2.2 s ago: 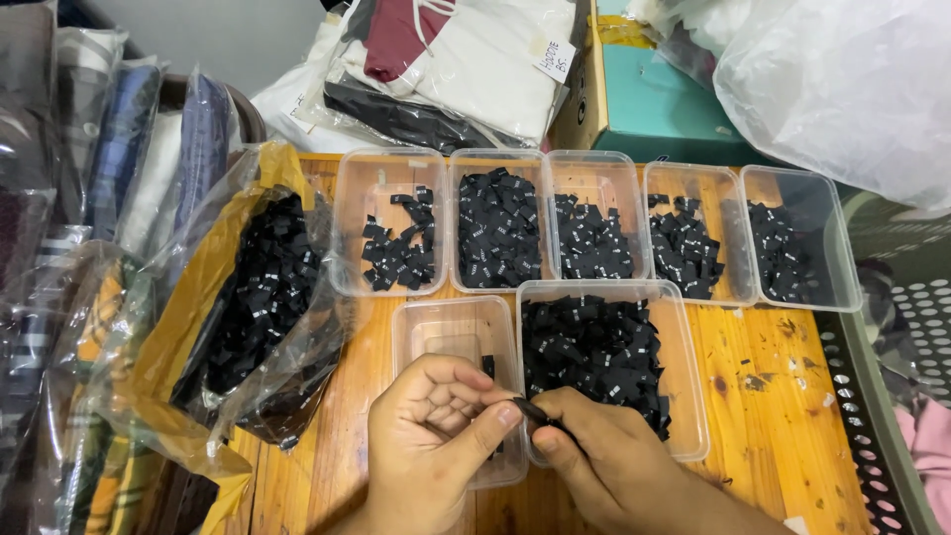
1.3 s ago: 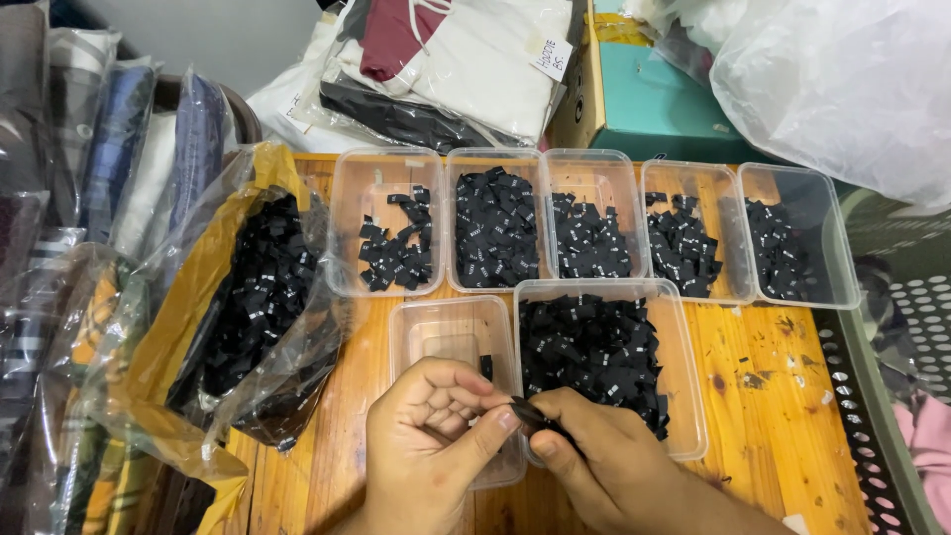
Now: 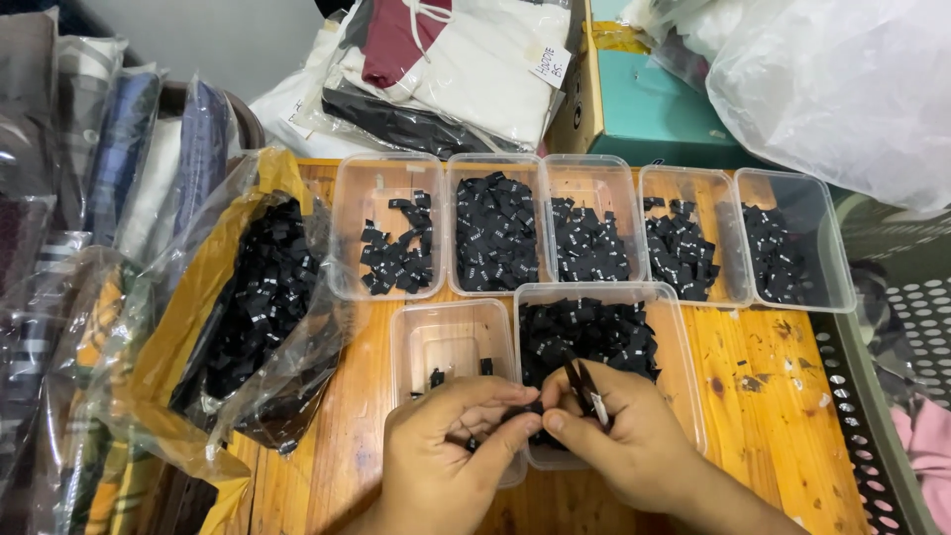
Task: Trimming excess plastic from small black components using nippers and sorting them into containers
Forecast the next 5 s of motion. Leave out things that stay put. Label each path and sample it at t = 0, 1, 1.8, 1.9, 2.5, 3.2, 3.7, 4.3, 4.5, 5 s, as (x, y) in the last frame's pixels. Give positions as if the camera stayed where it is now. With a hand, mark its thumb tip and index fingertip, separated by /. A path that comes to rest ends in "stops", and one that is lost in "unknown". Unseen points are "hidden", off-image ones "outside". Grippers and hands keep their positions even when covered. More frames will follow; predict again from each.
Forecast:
black thread nippers: (588, 395) (617, 367) (666, 323) (676, 322) (566, 426) (616, 360) (624, 353) (622, 366) (614, 380) (655, 333)
small black size label: (528, 409) (446, 302) hidden hidden hidden hidden hidden hidden hidden hidden
left hand: (539, 419)/(527, 394) (440, 320)/(444, 308) (468, 333)/(466, 306) (475, 339)/(475, 312) (482, 356)/(493, 334) (515, 390)/(532, 376) (531, 401)/(548, 386) (545, 417)/(568, 396) (547, 419)/(563, 399) (440, 320)/(410, 263)
right hand: (548, 414)/(548, 415) (576, 380)/(577, 334) (668, 340)/(661, 309) (680, 341)/(677, 310) (585, 431)/(532, 380) (579, 375)/(560, 371) (583, 382)/(566, 340) (578, 393)/(566, 348) (571, 406)/(560, 351) (614, 342)/(609, 305)

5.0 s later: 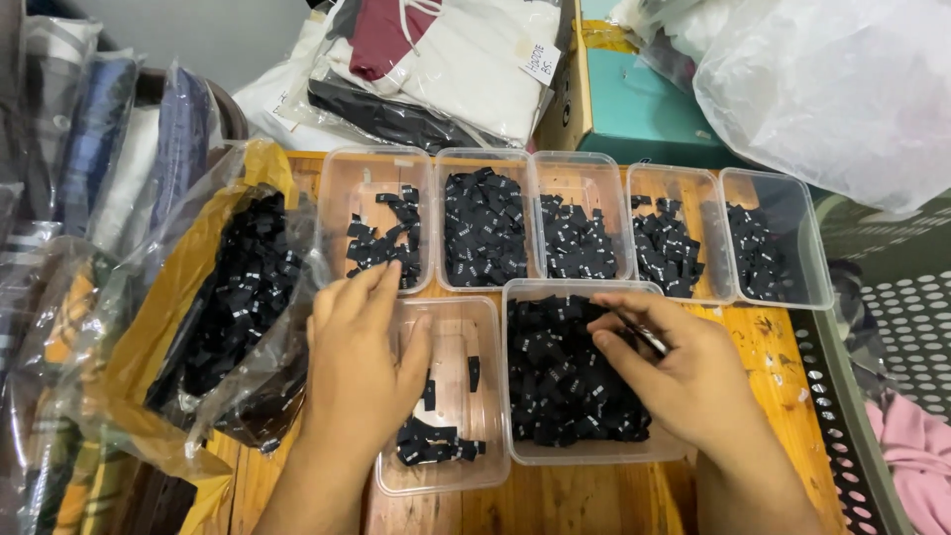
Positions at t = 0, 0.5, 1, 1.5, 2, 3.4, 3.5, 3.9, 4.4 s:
black thread nippers: (640, 331) (580, 375) (579, 393) (583, 426) (612, 412) (543, 392) (536, 395) (525, 396) (526, 405)
small black size label: hidden hidden hidden (542, 401) (536, 384) (500, 384) (500, 382) (495, 386) (498, 392)
left hand: (425, 319)/(394, 260) (446, 328)/(425, 275) (518, 404)/(523, 376) (531, 421)/(545, 406) (506, 400)/(536, 394) (497, 394)/(493, 388) (494, 393)/(495, 380) (490, 394)/(498, 385) (495, 399)/(498, 392)
right hand: (600, 340)/(595, 304) (583, 387)/(553, 361) (581, 398)/(555, 376) (570, 400)/(552, 390) (569, 404)/(555, 364) (556, 398)/(515, 390) (543, 409)/(513, 400) (544, 416)/(516, 402) (535, 426)/(518, 413)

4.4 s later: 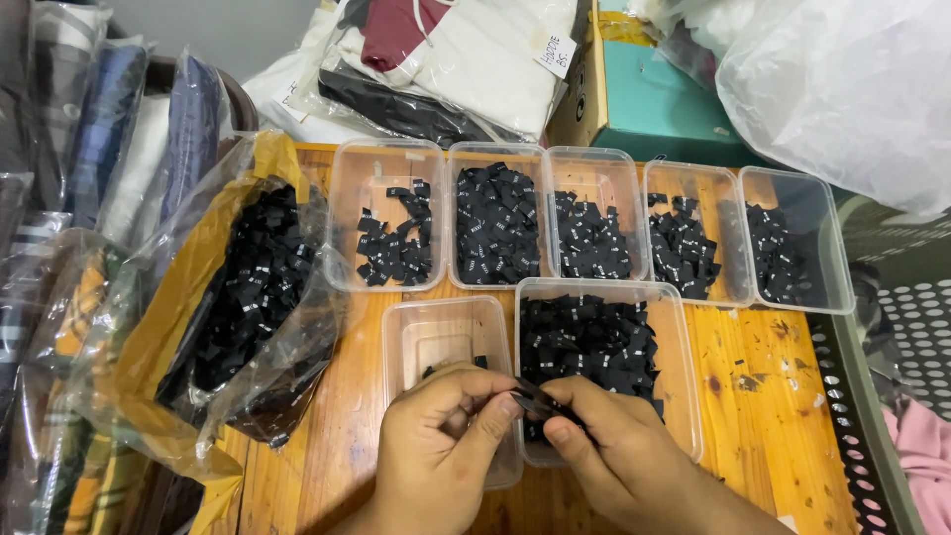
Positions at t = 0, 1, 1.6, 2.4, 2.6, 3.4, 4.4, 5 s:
black thread nippers: (544, 404) (545, 405) (545, 396) (566, 397) (582, 403) (602, 411) (599, 402) (603, 395)
small black size label: (517, 391) (519, 390) (520, 389) (500, 387) (506, 398) (537, 423) (540, 412) (537, 405)
left hand: (514, 398)/(516, 391) (514, 401)/(514, 396) (513, 400)/(516, 393) (493, 385)/(496, 371) (502, 391)/(494, 382) (516, 440)/(519, 409) (536, 422)/(519, 392) (528, 414)/(512, 384)
right hand: (553, 426)/(535, 412) (552, 423)/(538, 420) (562, 418)/(546, 413) (571, 415)/(558, 388) (557, 422)/(553, 392) (557, 428)/(565, 431) (555, 422)/(556, 416) (563, 410)/(562, 411)

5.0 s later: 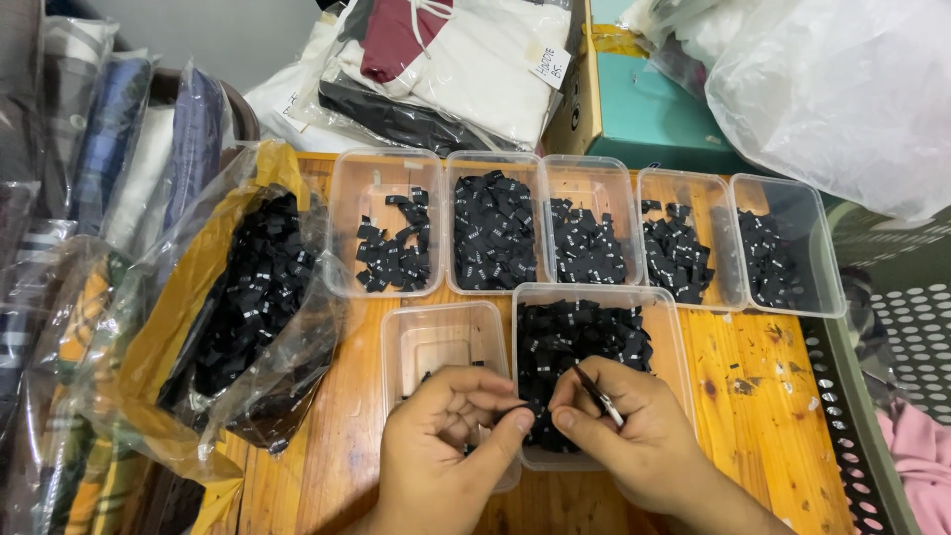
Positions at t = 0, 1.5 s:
black thread nippers: (599, 397) (530, 410)
small black size label: (533, 407) (503, 394)
left hand: (525, 416)/(509, 386) (496, 403)/(475, 388)
right hand: (559, 412)/(558, 413) (543, 428)/(521, 430)

